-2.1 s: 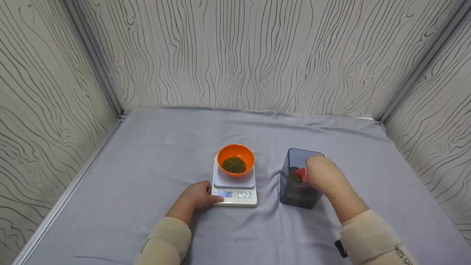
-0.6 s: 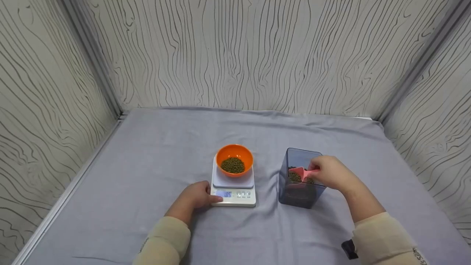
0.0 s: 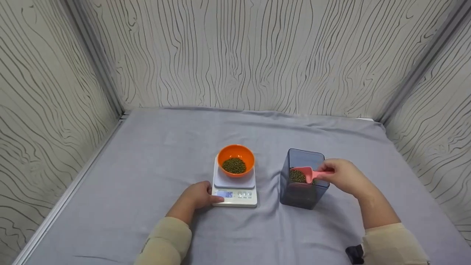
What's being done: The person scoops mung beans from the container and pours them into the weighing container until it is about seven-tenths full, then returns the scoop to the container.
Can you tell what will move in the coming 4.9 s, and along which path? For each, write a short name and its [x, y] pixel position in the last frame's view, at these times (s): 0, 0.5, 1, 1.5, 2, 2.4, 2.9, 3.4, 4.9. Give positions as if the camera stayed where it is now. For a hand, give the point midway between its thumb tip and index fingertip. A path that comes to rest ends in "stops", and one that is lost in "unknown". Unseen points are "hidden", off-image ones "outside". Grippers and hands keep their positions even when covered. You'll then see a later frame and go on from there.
pink plastic scoop: [306, 174] [310, 174] [313, 172] [315, 172] [316, 169] [316, 169] [313, 163] [294, 152] [254, 154]
right hand: [321, 183] [327, 182] [332, 181] [334, 182] [335, 184] [335, 183] [331, 176] [313, 165] [274, 160]

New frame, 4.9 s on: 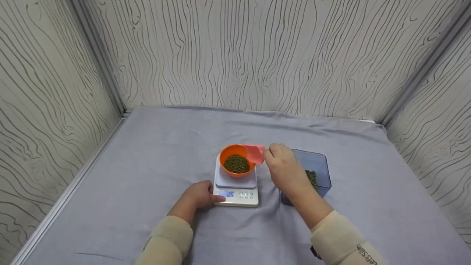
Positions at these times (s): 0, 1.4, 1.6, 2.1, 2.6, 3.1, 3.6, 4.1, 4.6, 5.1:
pink plastic scoop: [256, 154] [267, 150] [278, 149] [308, 152] [319, 160] [309, 175] [304, 179] [300, 180] [301, 178] [305, 173]
right hand: [276, 160] [288, 162] [299, 162] [330, 163] [340, 168] [327, 179] [320, 183] [312, 184] [313, 184] [320, 179]

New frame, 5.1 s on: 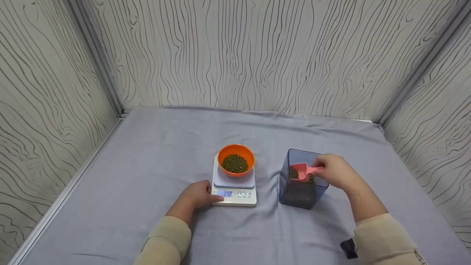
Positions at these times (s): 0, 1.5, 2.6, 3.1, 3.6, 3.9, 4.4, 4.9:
pink plastic scoop: [303, 172] [313, 171] [316, 169] [315, 160] [288, 153] [270, 154] [257, 158] [256, 158]
right hand: [317, 179] [332, 180] [335, 183] [335, 174] [308, 166] [289, 165] [274, 168] [272, 165]

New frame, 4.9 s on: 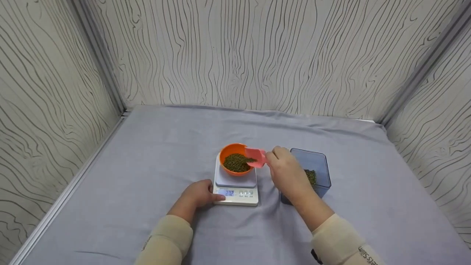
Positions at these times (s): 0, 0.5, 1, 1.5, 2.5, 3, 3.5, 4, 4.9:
pink plastic scoop: [258, 158] [256, 157] [259, 156] [278, 152] [317, 163] [312, 172] [305, 175] [302, 175] [305, 172]
right hand: [274, 165] [273, 165] [277, 166] [300, 164] [338, 171] [328, 179] [319, 181] [312, 181] [317, 177]

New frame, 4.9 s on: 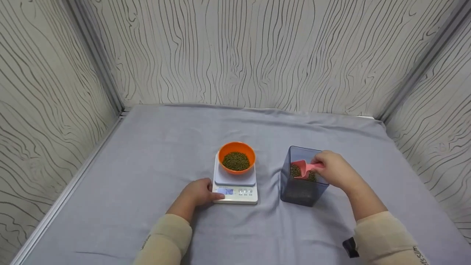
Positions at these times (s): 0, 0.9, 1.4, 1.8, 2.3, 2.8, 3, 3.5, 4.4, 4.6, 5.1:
pink plastic scoop: [304, 169] [310, 169] [313, 168] [316, 168] [317, 164] [316, 163] [316, 161] [304, 151] [260, 154] [257, 152] [252, 151]
right hand: [316, 175] [328, 176] [331, 177] [335, 178] [336, 179] [335, 177] [336, 174] [323, 164] [276, 163] [273, 162] [268, 158]

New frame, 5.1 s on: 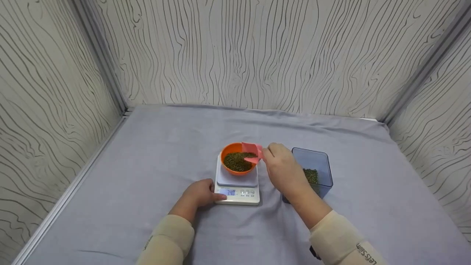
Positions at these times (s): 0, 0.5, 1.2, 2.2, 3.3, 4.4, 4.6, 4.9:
pink plastic scoop: [255, 152] [253, 152] [255, 152] [302, 148] [316, 176] [305, 178] stops
right hand: [271, 160] [273, 161] [274, 162] [322, 159] [328, 178] [319, 180] [316, 182] [315, 181]

